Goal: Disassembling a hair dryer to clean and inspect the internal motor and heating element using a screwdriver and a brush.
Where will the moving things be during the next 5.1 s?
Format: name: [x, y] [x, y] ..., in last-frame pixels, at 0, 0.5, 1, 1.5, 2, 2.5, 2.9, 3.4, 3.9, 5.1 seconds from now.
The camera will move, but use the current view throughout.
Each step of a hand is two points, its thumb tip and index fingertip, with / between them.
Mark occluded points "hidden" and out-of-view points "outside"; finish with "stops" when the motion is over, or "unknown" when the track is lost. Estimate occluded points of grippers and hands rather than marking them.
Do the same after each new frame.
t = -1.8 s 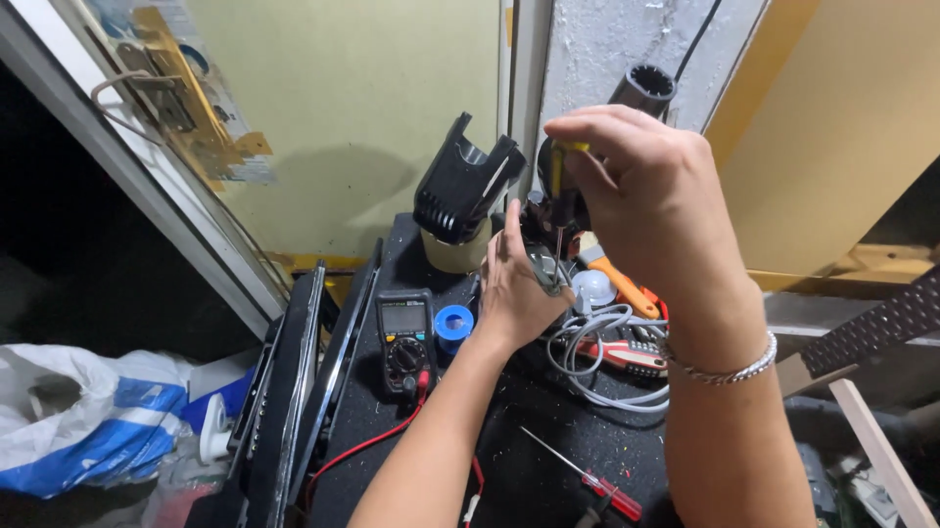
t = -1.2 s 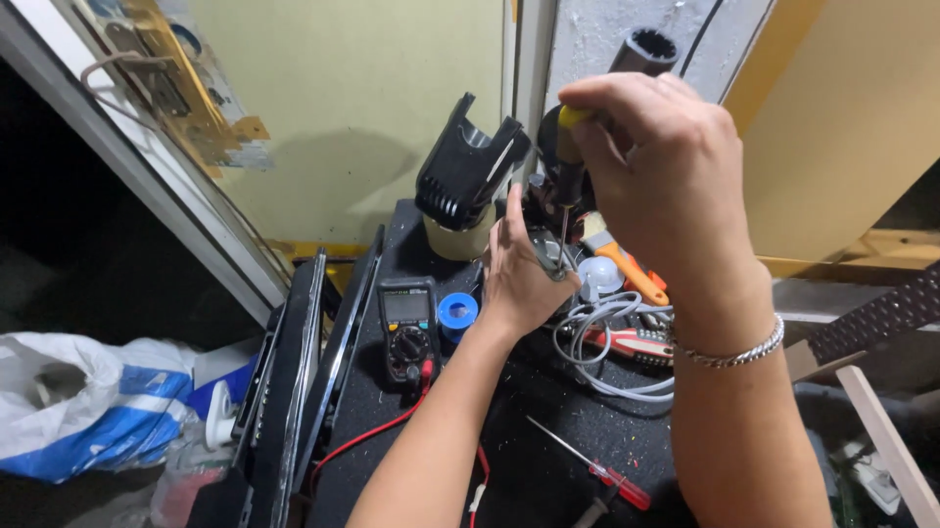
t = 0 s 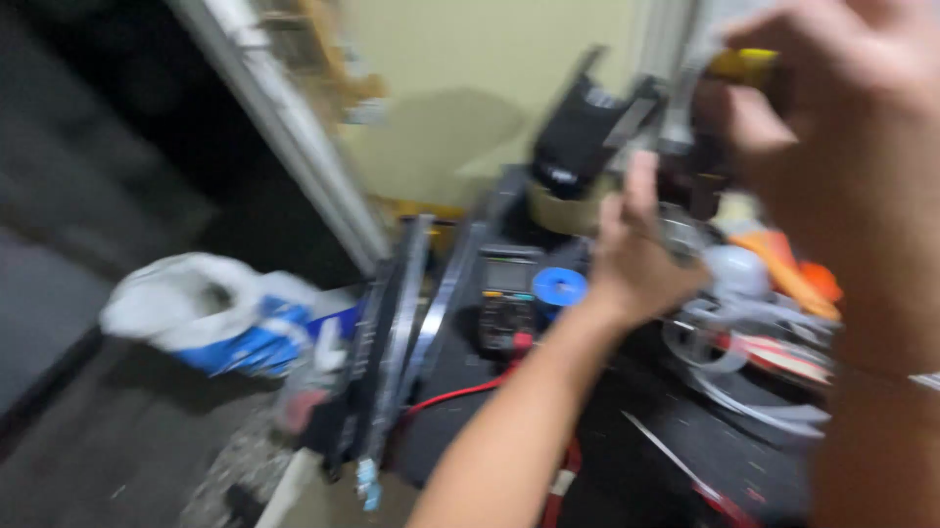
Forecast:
yellow and black screwdriver: [730, 91] [747, 96] [777, 96] [766, 104] outside outside [903, 365] [921, 387] stops
black appliance body with metal motor: [690, 173] [697, 169] [694, 161] [686, 158] [705, 151] [709, 151] [706, 152] [707, 144] [712, 145] [721, 145]
right hand: [720, 92]/[746, 39] [731, 101]/[722, 55] [747, 81]/[760, 39] [736, 90]/[743, 59] outside outside [897, 374]/[905, 349] [927, 252]/[934, 256] [916, 236]/[928, 235] [897, 181]/[880, 202]

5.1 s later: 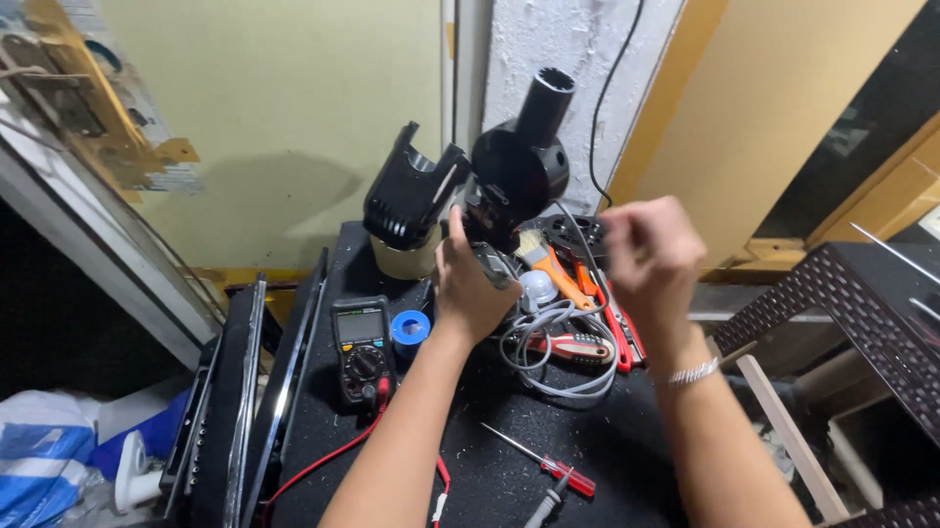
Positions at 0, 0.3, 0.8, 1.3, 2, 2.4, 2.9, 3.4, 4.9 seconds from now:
left hand: [511, 281]/[450, 203] [497, 278]/[445, 204] [492, 288]/[450, 205] [509, 283]/[452, 207] [515, 284]/[453, 204] [515, 281]/[452, 205] [500, 279]/[448, 199] [523, 281]/[452, 199] [515, 281]/[451, 196]
right hand: [608, 211]/[603, 225] [494, 275]/[514, 273] [503, 276]/[508, 275] [510, 270]/[504, 261] [517, 277]/[508, 275] [514, 275]/[500, 280] [510, 274]/[503, 272] stops

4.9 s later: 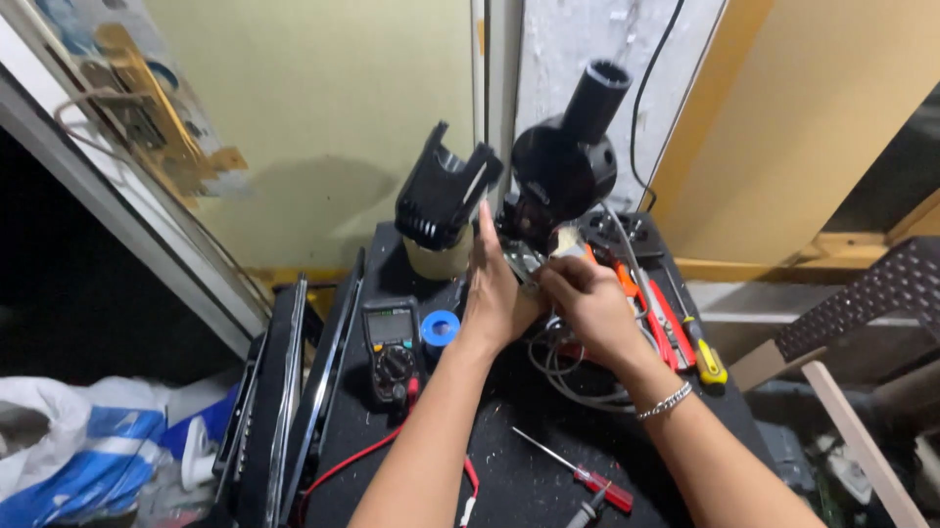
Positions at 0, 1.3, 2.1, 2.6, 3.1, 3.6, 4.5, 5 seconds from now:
black appliance body with metal motor: [549, 194] [540, 184] [546, 187] [541, 187] [538, 185] [537, 185] [530, 188] [530, 187]
orange-handled paintbrush: [568, 242] [568, 242] [568, 242] [568, 242] [568, 242] [568, 242] [580, 263] [577, 267]
left hand: [545, 289]/[477, 201] [536, 267]/[491, 206] [549, 265]/[486, 204] [544, 267]/[487, 206] stops
right hand: [543, 275]/[535, 276] [552, 262]/[551, 256] [562, 257]/[555, 259] [550, 263]/[546, 266] [550, 264]/[545, 259] [549, 267]/[544, 257] [597, 267]/[601, 278] [594, 275]/[597, 283]

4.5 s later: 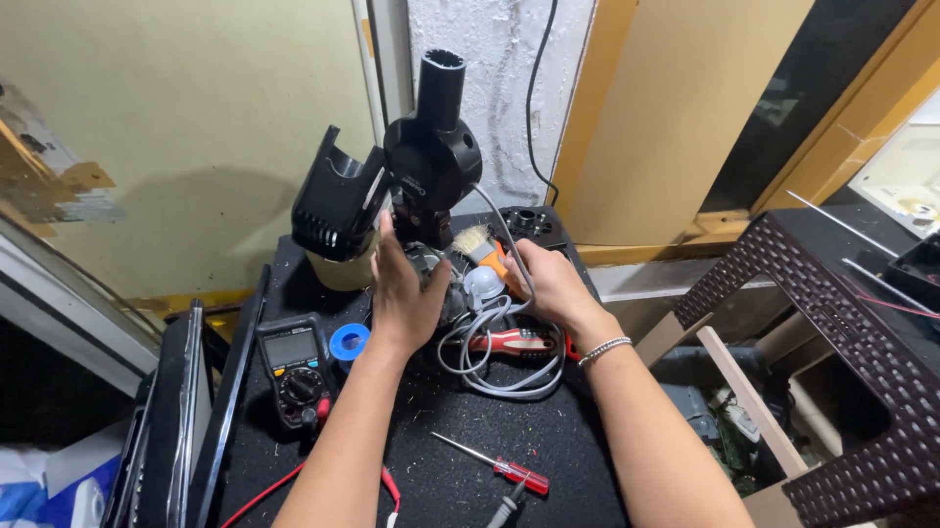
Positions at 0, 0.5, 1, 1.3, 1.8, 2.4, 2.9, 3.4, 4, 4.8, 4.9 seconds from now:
orange-handled paintbrush: [489, 257] [485, 261] [473, 269] [473, 278] stops
red utility knife: [570, 348] [570, 348] [570, 348] [570, 348] [570, 348] [570, 348] [551, 320] stops
right hand: [505, 260]/[511, 270] [502, 267]/[507, 275] [489, 284]/[488, 285] [502, 257]/[503, 257] [522, 249]/[520, 254] [562, 242]/[566, 250] [531, 271]/[533, 277] [564, 243]/[561, 243] [547, 248]/[542, 236] [562, 247]/[546, 242] [562, 248]/[544, 244]

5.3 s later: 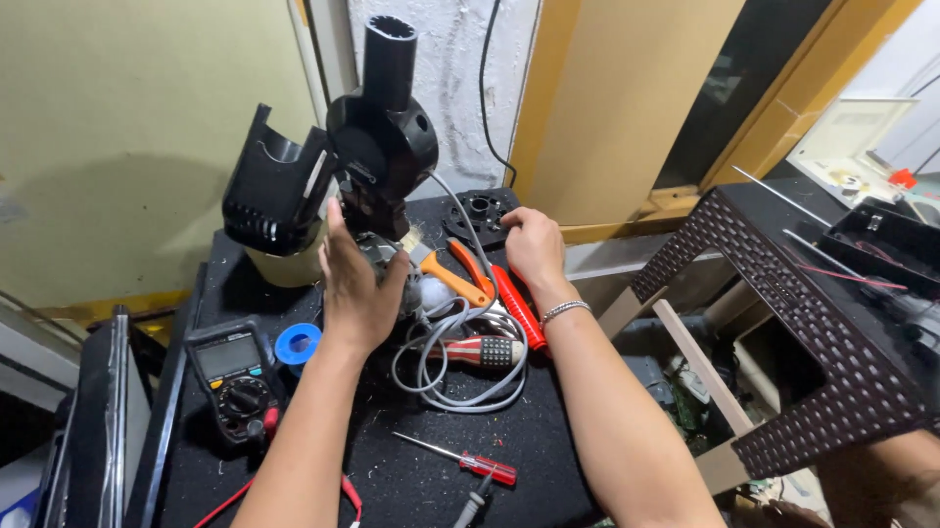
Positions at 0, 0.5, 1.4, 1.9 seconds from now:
black appliance body with metal motor: [378, 170] [363, 172] [357, 168] [379, 161]
right hand: [520, 228]/[500, 222] [507, 224]/[502, 212] [472, 219]/[483, 235] [466, 220]/[484, 248]

